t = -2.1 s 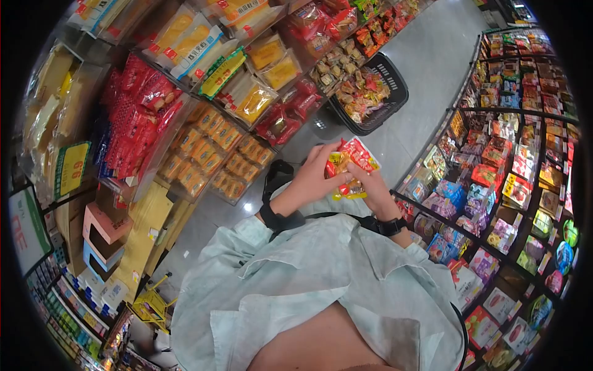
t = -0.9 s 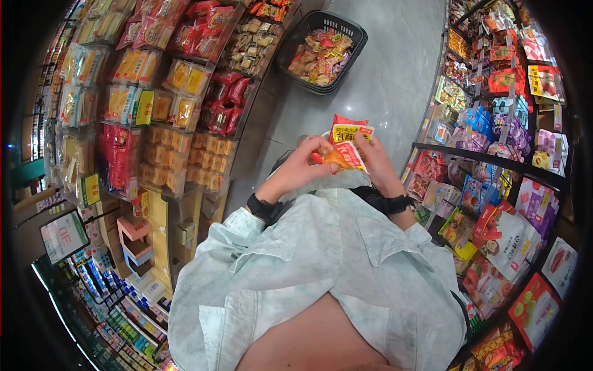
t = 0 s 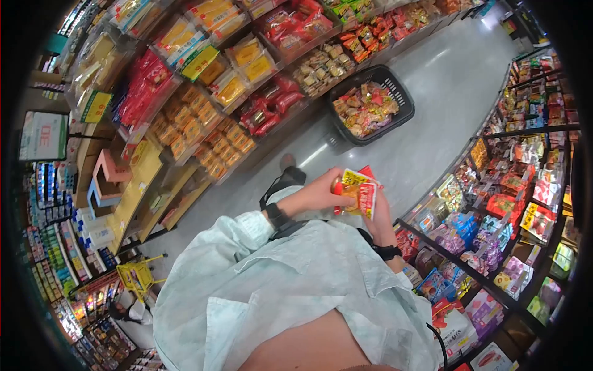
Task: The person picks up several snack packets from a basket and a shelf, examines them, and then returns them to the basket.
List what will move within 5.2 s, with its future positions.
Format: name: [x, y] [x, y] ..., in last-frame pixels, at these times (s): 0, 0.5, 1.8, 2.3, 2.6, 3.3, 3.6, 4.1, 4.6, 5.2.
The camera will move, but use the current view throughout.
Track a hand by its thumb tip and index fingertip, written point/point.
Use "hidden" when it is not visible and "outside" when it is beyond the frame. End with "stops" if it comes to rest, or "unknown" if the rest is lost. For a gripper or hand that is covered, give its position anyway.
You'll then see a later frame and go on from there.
small red snack packet: [367, 174] [344, 125] [474, 197] [498, 143] [505, 120] [496, 82] [483, 56] [437, 18] [421, 6] hidden
clear snack packet with red and white top: [359, 198] [319, 133] [475, 172] [502, 131] [507, 115] [507, 86] [487, 58] [452, 31] [440, 9] outside
yellow-edged snack packet: [353, 185] [316, 128] [473, 184] [499, 133] [506, 118] [506, 88] [487, 61] [456, 35] [444, 12] outside
left hand: [352, 201]/[347, 180] [311, 134]/[313, 130] [479, 163]/[478, 173] [502, 126]/[498, 128] [507, 110]/[504, 111] [507, 84]/[503, 84] [488, 56]/[482, 57] [452, 31]/[450, 33] [441, 9]/[440, 12] outside
right hand: [374, 184]/[360, 180] [340, 134]/[338, 127] [470, 199]/[475, 196] [502, 147]/[500, 142] [502, 122]/[502, 114] [499, 85]/[496, 81] [484, 59]/[481, 55] [440, 16]/[436, 15] [429, 4]/[425, 6] outside

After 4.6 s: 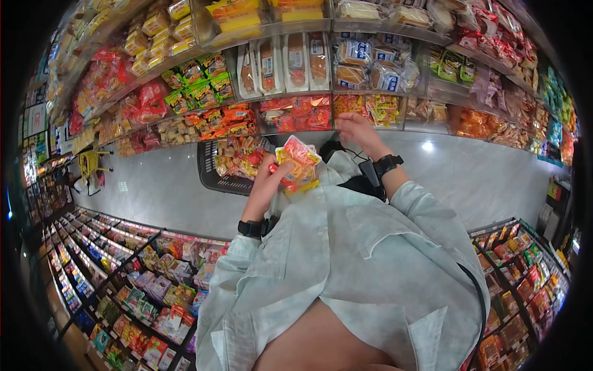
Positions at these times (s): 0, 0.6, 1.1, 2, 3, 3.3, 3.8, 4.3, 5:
clear snack packet with red and white top: [297, 159] [310, 127] [339, 159] hidden hidden hidden hidden hidden hidden
yellow-edged snack packet: [296, 171] [307, 134] [323, 160] [376, 182] hidden hidden hidden hidden hidden
round cracker in clear wrapper: hidden hidden hidden hidden [373, 127] [398, 145] [428, 156] [470, 184] [505, 191]
left hand: [288, 164]/[287, 165] [303, 131]/[300, 131] [322, 167]/[318, 155] [372, 184]/[367, 179] [368, 125]/[367, 122] [394, 132]/[395, 130] [432, 147]/[431, 146] [481, 180]/[478, 175] [516, 184]/[514, 181]
right hand: [341, 121]/[339, 117] [331, 136]/[327, 130] [349, 171]/[347, 173] [394, 192]/[389, 180] [400, 150]/[397, 134] [408, 152]/[408, 142] [445, 167]/[440, 163] [487, 198]/[482, 194] [515, 203]/[512, 200]

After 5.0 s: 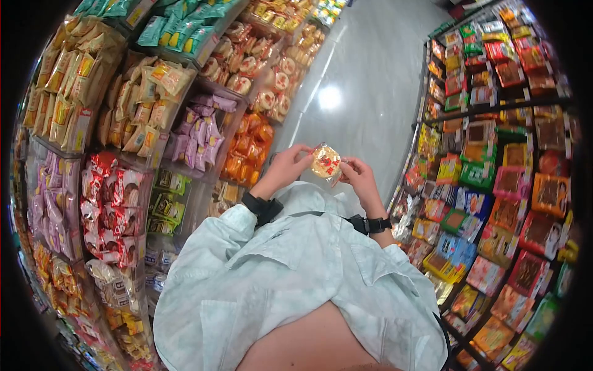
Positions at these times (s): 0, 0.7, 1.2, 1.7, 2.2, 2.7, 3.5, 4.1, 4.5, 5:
round cracker in clear wrapper: [325, 162] [256, 60] hidden hidden hidden hidden hidden hidden hidden hidden
left hand: [310, 159]/[310, 154] [221, 188]/[219, 186] [315, 219]/[311, 218] [338, 242]/[333, 240] [404, 251]/[403, 249] [365, 302]/[366, 300] [298, 350]/[302, 345] [269, 357]/[264, 360] stops
right hand: [342, 164]/[339, 162] [266, 53]/[268, 49] [262, 89]/[260, 90] [308, 160]/[304, 162] [311, 197]/[307, 199] [283, 271]/[284, 272] [246, 301]/[248, 303] [236, 329]/[235, 324] [238, 323]/[235, 311] [239, 331]/[234, 324]

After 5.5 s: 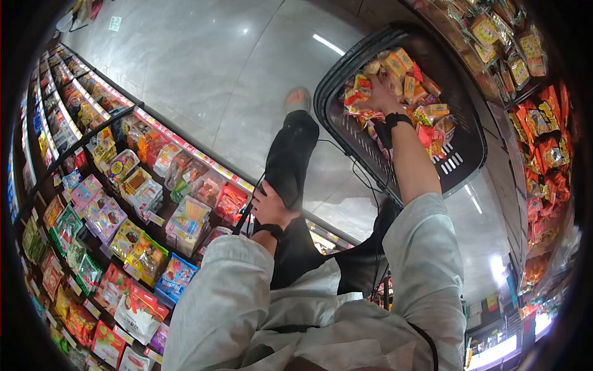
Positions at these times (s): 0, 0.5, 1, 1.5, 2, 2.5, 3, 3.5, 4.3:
light purple snack packet: hidden hidden hidden hidden [389, 96] [456, 305] [452, 370] [464, 362] [535, 310]
clear snack packet with red and white top: hidden hidden hidden hidden [398, 122] [446, 355] outside outside [514, 352]
clear snack packet with red and white top: hidden hidden hidden hidden hidden hidden hidden outside [512, 355]
left hand: [294, 215]/[261, 182] [292, 216]/[261, 185] [291, 219]/[260, 186] [291, 219]/[260, 186] [297, 218]/[266, 186] [310, 201]/[284, 158] outside/[467, 365] outside unknown
right hand: [360, 109]/[370, 78] [359, 118]/[355, 77] [357, 119]/[356, 83] [358, 120]/[356, 88] [387, 131]/[407, 107] [447, 363]/[474, 324] outside outside [517, 352]/[522, 341]

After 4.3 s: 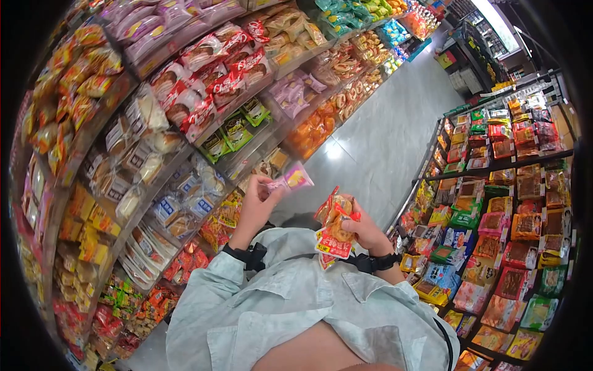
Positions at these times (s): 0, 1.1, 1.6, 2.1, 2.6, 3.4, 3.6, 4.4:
light purple snack packet: [292, 179] [310, 96] [310, 96] [310, 96] [310, 96] [310, 96] [310, 96] hidden
clear snack packet with red and white top: [336, 236] [386, 102] [365, 109] [366, 111] [405, 92] [404, 78] [397, 79] [393, 56]
round cracker in clear wrapper: hidden hidden [331, 107] [333, 115] [343, 69] [326, 71] [330, 79] [330, 79]
round cracker in clear wrapper: [339, 206] [382, 84] [357, 86] [354, 89] [399, 74] [397, 60] [386, 62] [352, 58]
clear snack packet with red and white top: [327, 257] [384, 111] [361, 121] [365, 124] [404, 100] [402, 86] [396, 88] [395, 63]
left hand: [280, 189]/[272, 182] [353, 90]/[352, 96] [343, 97]/[342, 102] [334, 101]/[335, 105] [355, 68]/[352, 60] [345, 70]/[336, 62] [376, 66]/[369, 68] [357, 69]/[349, 62]
right hand: [341, 223]/[335, 199] [387, 89]/[372, 88] [365, 94]/[351, 94] [363, 96]/[352, 95] [403, 81]/[394, 80] [403, 67]/[395, 69] [394, 67]/[387, 70] [389, 47]/[384, 50]

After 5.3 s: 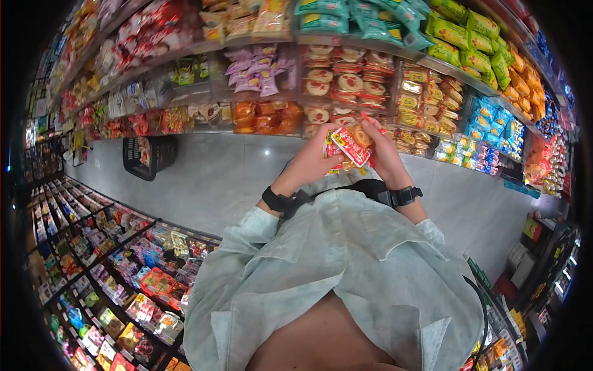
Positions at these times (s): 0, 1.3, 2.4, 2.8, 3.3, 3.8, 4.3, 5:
clear snack packet with red and white top: [354, 142] [156, 151] hidden hidden hidden hidden hidden hidden
clear snack packet with red and white top: [337, 151] [159, 213] [116, 177] [120, 149] hidden hidden hidden hidden
yellow-edged snack packet: hidden [165, 212] [121, 175] [129, 164] [131, 135] hidden hidden hidden
left hand: [342, 158]/[341, 130] [160, 218]/[155, 216] [116, 182]/[115, 177] [117, 157]/[120, 150] [131, 141]/[137, 136] [127, 139]/[133, 134] [114, 176]/[117, 173] [123, 202]/[129, 203]
right hand: [366, 121]/[360, 118] [158, 143]/[160, 144] [116, 171]/[121, 166] [126, 160]/[131, 156] [128, 130]/[137, 122] [124, 122]/[127, 120] [107, 152]/[109, 152] [95, 157]/[98, 158]

